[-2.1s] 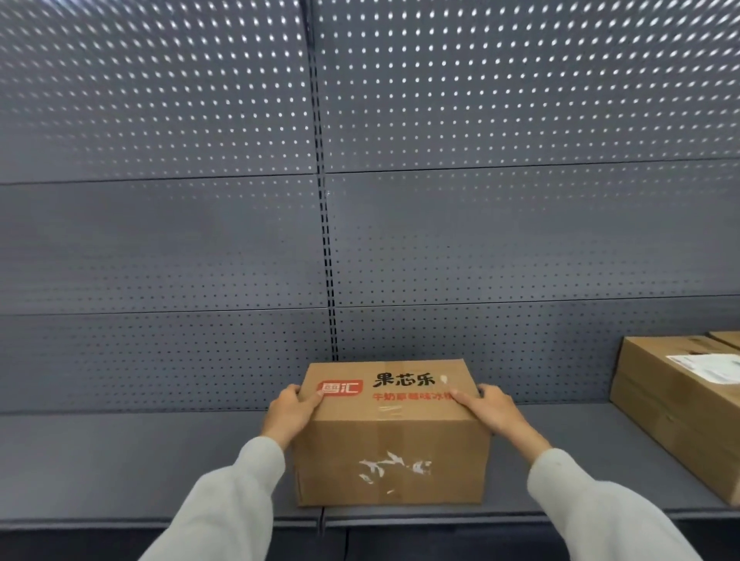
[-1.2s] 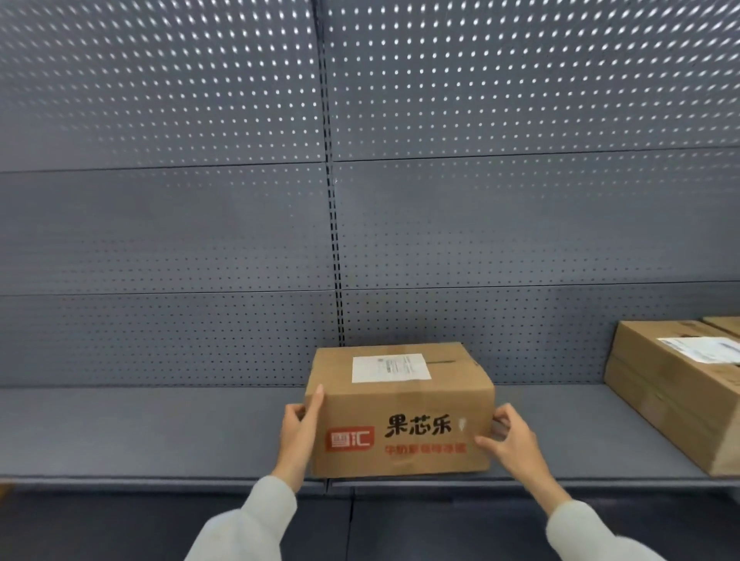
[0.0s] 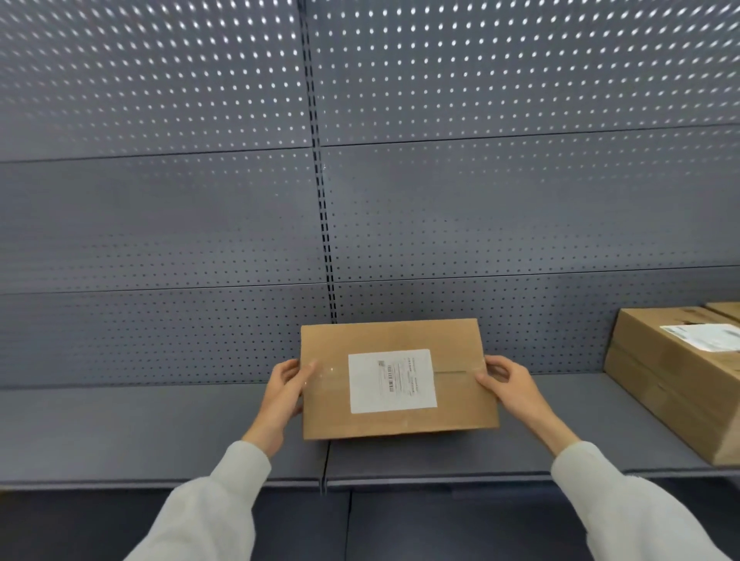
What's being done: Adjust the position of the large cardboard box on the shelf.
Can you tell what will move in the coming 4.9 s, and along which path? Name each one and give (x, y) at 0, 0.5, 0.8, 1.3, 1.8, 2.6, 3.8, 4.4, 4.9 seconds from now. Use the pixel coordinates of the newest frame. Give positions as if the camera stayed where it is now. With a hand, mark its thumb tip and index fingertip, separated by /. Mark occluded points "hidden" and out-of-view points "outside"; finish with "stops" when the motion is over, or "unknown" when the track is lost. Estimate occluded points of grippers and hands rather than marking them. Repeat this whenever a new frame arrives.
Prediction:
cardboard box with red logo: (395, 379) (390, 396) (390, 393) (391, 394) (388, 394) (371, 390) (250, 403) (124, 399) (69, 407)
left hand: (315, 363)/(303, 363) (304, 382)/(311, 395) (335, 354)/(318, 336) (369, 381)/(346, 347) (334, 424)/(301, 401) (277, 384)/(268, 375) (141, 390)/(148, 387) outside outside
right hand: (477, 374)/(477, 361) (476, 425)/(478, 412) (463, 356)/(461, 334) (423, 373)/(428, 344) (452, 424)/(465, 392) (441, 376)/(451, 382) (326, 364)/(322, 386) (180, 366)/(191, 367) (116, 372)/(141, 369)

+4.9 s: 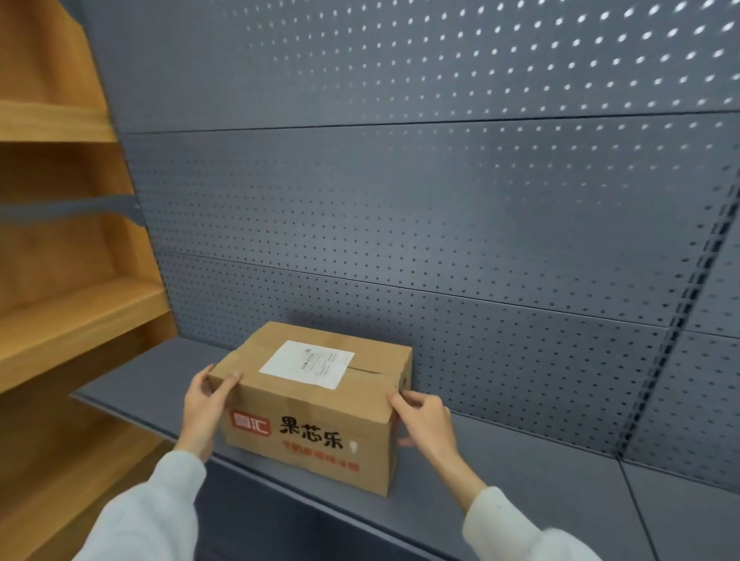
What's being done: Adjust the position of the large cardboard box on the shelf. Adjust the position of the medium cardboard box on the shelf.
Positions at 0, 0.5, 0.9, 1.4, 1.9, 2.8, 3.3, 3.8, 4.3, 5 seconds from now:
cardboard box with red logo: (312, 405) (306, 402) (313, 400) (336, 403) stops
left hand: (238, 371)/(219, 366) (231, 368)/(205, 360) (260, 368)/(238, 354) (399, 396)/(388, 382) (728, 518)/(710, 499) outside outside outside outside outside
right hand: (387, 392)/(399, 388) (376, 386)/(391, 387) (415, 387)/(414, 390) (589, 439)/(584, 439) outside outside unknown

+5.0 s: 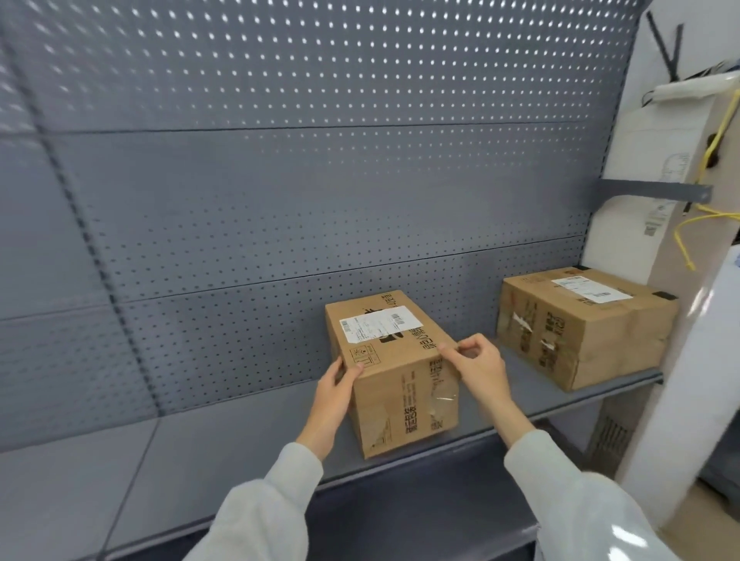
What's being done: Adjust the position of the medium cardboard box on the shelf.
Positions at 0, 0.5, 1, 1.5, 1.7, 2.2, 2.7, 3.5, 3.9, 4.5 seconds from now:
cardboard box with black Mengniu logo: (391, 370) (246, 417) (227, 427) (235, 426) (235, 428) (232, 428) (216, 389) (214, 408) (219, 405) (214, 392)
left hand: (355, 363)/(347, 354) (173, 418)/(181, 404) (148, 414)/(146, 391) (194, 383)/(191, 367) (196, 382)/(193, 367) (186, 388)/(165, 399) (164, 427)/(131, 392) (131, 333)/(140, 326) (148, 344)/(153, 332) (135, 344)/(127, 339)
right hand: (433, 345)/(451, 354) (266, 400)/(295, 404) (242, 392)/(256, 372) (225, 374)/(238, 354) (228, 374)/(241, 354) (224, 380)/(246, 374) (241, 424)/(262, 356) (215, 317)/(231, 307) (218, 333)/(230, 315) (226, 327)/(254, 316)

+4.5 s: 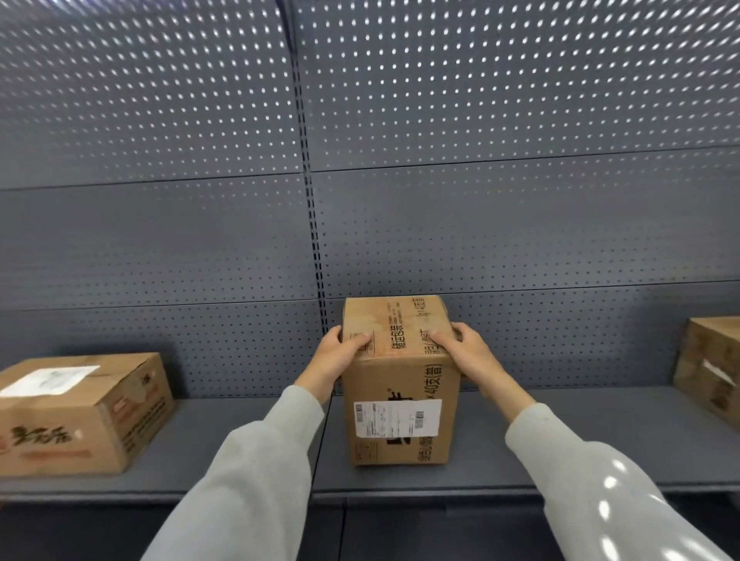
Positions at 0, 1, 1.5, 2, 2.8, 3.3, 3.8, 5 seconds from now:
cardboard box with black Mengniu logo: (400, 382) (398, 421) (398, 419) (400, 420) (387, 385) (393, 396) stops
left hand: (368, 331)/(352, 327) (339, 423)/(350, 424) (371, 375)/(363, 365) (376, 383)/(351, 368) (363, 379)/(335, 368) (373, 412)/(341, 383) (359, 324)/(356, 320) (369, 339)/(359, 329)
right hand: (431, 328)/(443, 322) (454, 438)/(453, 423) (411, 379)/(418, 362) (408, 381)/(436, 370) (428, 387)/(438, 377) (449, 425)/(446, 412) (422, 319)/(422, 316) (424, 465)/(440, 434)

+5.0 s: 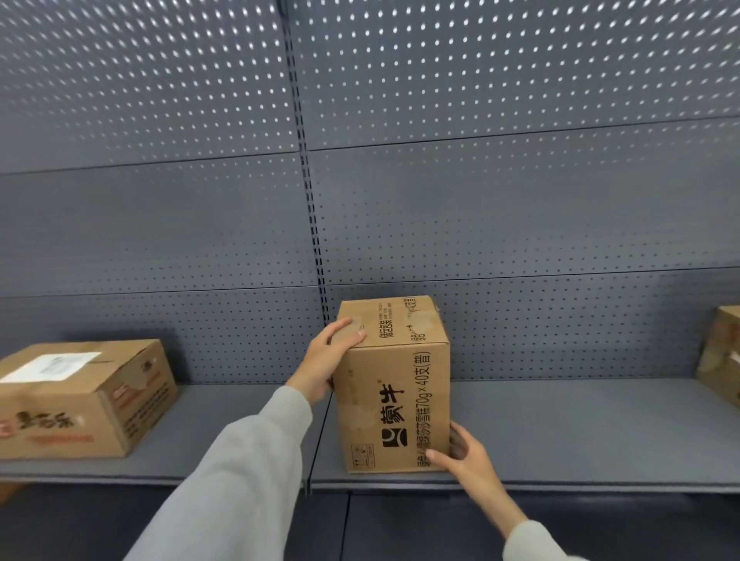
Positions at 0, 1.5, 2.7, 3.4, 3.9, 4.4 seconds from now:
cardboard box with black Mengniu logo: (392, 386) (397, 377) (401, 398) (402, 396) (391, 370) (393, 397)
left hand: (365, 329)/(357, 317) (322, 380)/(330, 369) (372, 351)/(369, 340) (359, 356)/(341, 343) (340, 353)/(316, 341) (328, 377)/(318, 403)
right hand: (424, 459)/(442, 426) (442, 387)/(451, 357) (432, 351)/(445, 335) (442, 355)/(461, 349) (443, 361)/(458, 351) (456, 427)/(474, 413)

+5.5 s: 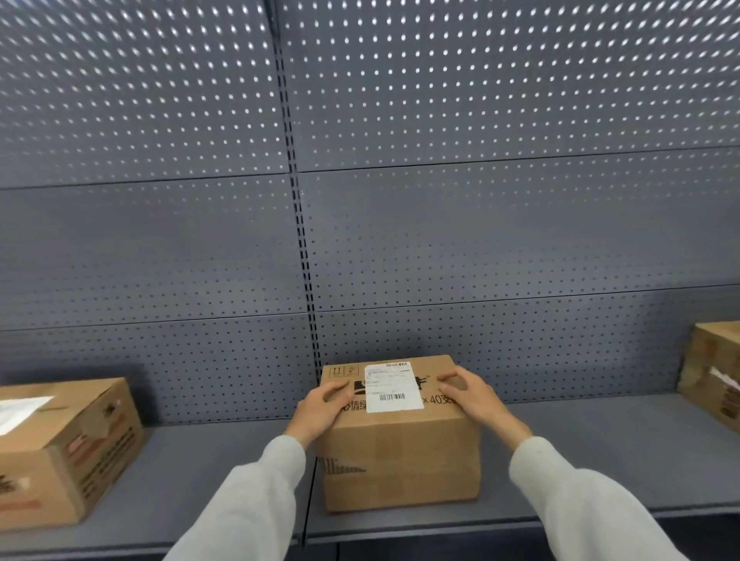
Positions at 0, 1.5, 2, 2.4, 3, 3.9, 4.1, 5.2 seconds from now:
cardboard box with black Mengniu logo: (399, 433) (401, 429) (401, 429) (401, 428) (395, 424) (403, 442) (405, 444) (191, 440)
left hand: (354, 389)/(351, 379) (351, 384)/(343, 371) (356, 388)/(346, 374) (345, 391)/(310, 381) (359, 480)/(337, 463) (344, 435)/(322, 424) (347, 449)/(333, 440) (108, 436)/(110, 435)
right hand: (438, 384)/(437, 380) (448, 379)/(451, 362) (437, 380)/(440, 363) (462, 380)/(475, 366) (457, 463)/(468, 426) (472, 425)/(475, 404) (473, 433)/(478, 413) (258, 419)/(281, 400)

